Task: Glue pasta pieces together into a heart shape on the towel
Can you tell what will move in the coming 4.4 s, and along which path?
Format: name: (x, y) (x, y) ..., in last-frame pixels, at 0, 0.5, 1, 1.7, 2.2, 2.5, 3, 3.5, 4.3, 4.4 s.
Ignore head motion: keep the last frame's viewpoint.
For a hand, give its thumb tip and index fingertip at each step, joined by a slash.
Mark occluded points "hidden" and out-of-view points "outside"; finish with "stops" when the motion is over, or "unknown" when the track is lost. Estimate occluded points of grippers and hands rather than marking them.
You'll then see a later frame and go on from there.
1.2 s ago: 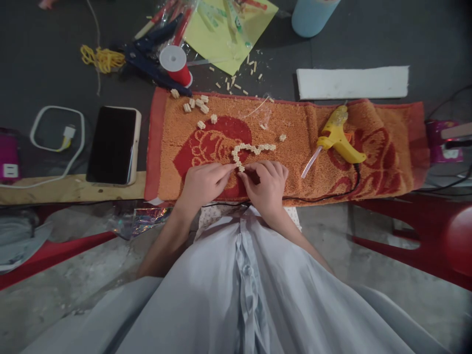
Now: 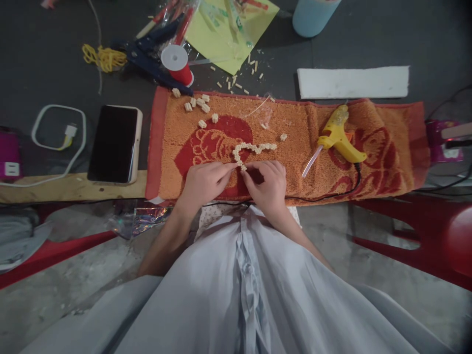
right hand: (244, 170)/(245, 169) (245, 169)/(245, 167) (244, 169)/(244, 166) (245, 171)/(248, 170) (255, 168)/(239, 152) (259, 177)/(241, 169) (265, 182)/(249, 178) (259, 180)/(247, 173) (244, 172)/(248, 169) (244, 170)/(246, 169)

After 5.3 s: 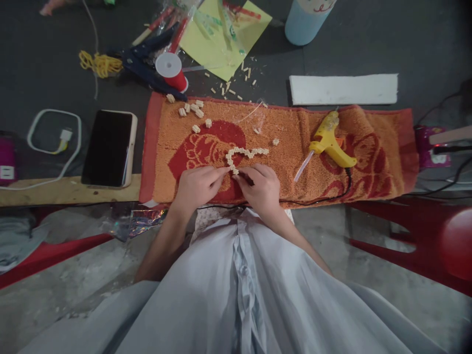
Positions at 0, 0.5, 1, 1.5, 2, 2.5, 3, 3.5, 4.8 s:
yellow hot glue gun: (329, 139) (329, 139) (329, 139) (329, 139) (329, 139) (329, 139) (329, 139) (329, 139) (392, 114)
small ridged pasta piece: (236, 172) (236, 172) (236, 172) (236, 172) (237, 172) (268, 184) (283, 202) (278, 202) (293, 191)
left hand: (222, 174)/(229, 169) (222, 174)/(229, 169) (222, 174)/(229, 169) (222, 174)/(229, 169) (222, 173)/(228, 169) (255, 195)/(261, 186) (282, 211)/(276, 199) (282, 205)/(273, 195) (297, 195)/(288, 182)
right hand: (236, 173)/(236, 173) (236, 173)/(236, 172) (236, 173)/(237, 173) (236, 173)/(237, 173) (236, 174)/(237, 173) (267, 191)/(263, 182) (281, 204)/(278, 196) (314, 185)/(305, 175) (389, 129)/(363, 126)

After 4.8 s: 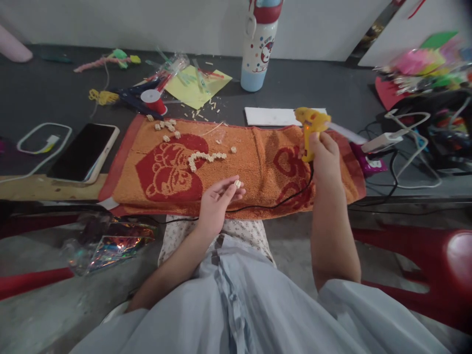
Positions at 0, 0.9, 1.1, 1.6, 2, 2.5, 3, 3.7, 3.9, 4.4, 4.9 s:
yellow hot glue gun: (311, 124) (279, 187) (279, 187) (280, 188) (282, 187) (279, 191) (280, 191) (284, 188) (287, 183) (273, 187) (273, 186)
small ridged pasta piece: (238, 184) (226, 181) (227, 182) (227, 183) (227, 184) (225, 183) (227, 183) (223, 181) stops
left hand: (239, 185)/(237, 178) (225, 183)/(224, 176) (225, 186)/(224, 176) (226, 188)/(225, 178) (227, 188)/(225, 178) (224, 187)/(222, 178) (226, 189)/(224, 179) (222, 184)/(220, 177) (220, 182)/(219, 176) (221, 186)/(219, 177) (222, 186)/(220, 179)
right hand: (311, 134)/(299, 136) (284, 202)/(275, 216) (284, 201)/(277, 219) (285, 203)/(281, 224) (286, 202)/(281, 221) (286, 207)/(279, 220) (287, 207)/(275, 217) (289, 205)/(276, 212) (289, 202)/(274, 204) (278, 204)/(273, 219) (279, 204)/(275, 221)

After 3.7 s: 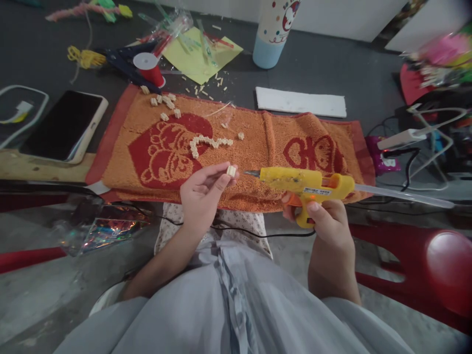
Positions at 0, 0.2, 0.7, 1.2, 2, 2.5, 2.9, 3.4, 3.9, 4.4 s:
yellow hot glue gun: (304, 184) (309, 178) (291, 182) (291, 182) (291, 184) (292, 184) (301, 182) (301, 137) (289, 142) (289, 142)
right hand: (306, 202)/(286, 208) (305, 199)/(286, 199) (292, 200)/(282, 215) (292, 200)/(284, 217) (293, 201)/(282, 218) (294, 202)/(282, 216) (303, 201)/(285, 206) (298, 150)/(308, 138) (278, 163)/(277, 153) (230, 177)/(229, 173)

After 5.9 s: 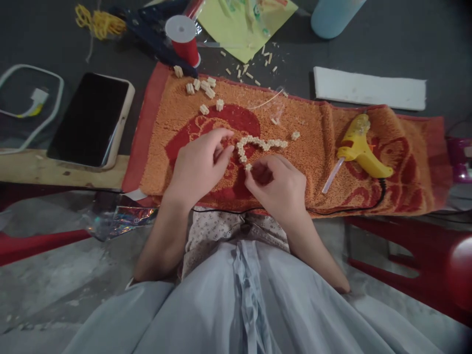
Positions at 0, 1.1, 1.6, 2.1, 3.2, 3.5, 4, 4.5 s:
left hand: (230, 151)/(233, 140) (244, 149)/(239, 151) (236, 149)/(238, 143) (236, 163)/(241, 160) (241, 158)/(248, 162) (241, 157)/(247, 162) (242, 157)/(248, 160) (239, 156)/(251, 155)

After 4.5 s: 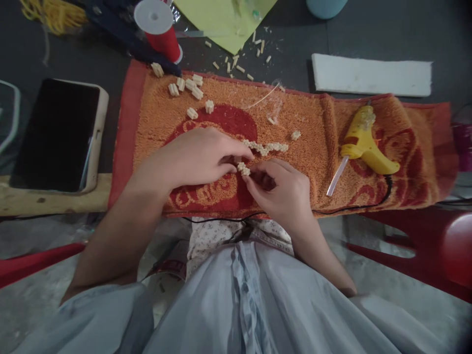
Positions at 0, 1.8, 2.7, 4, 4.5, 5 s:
yellow hot glue gun: (364, 141) (436, 127) (380, 202) hidden (290, 201) (287, 183)
left hand: (237, 165)/(250, 162) (226, 183)/(222, 168) (219, 195)/(222, 184) (235, 193)/(239, 178) stops
right hand: (248, 176)/(249, 177) (422, 136)/(405, 142) (348, 214)/(338, 212) unknown

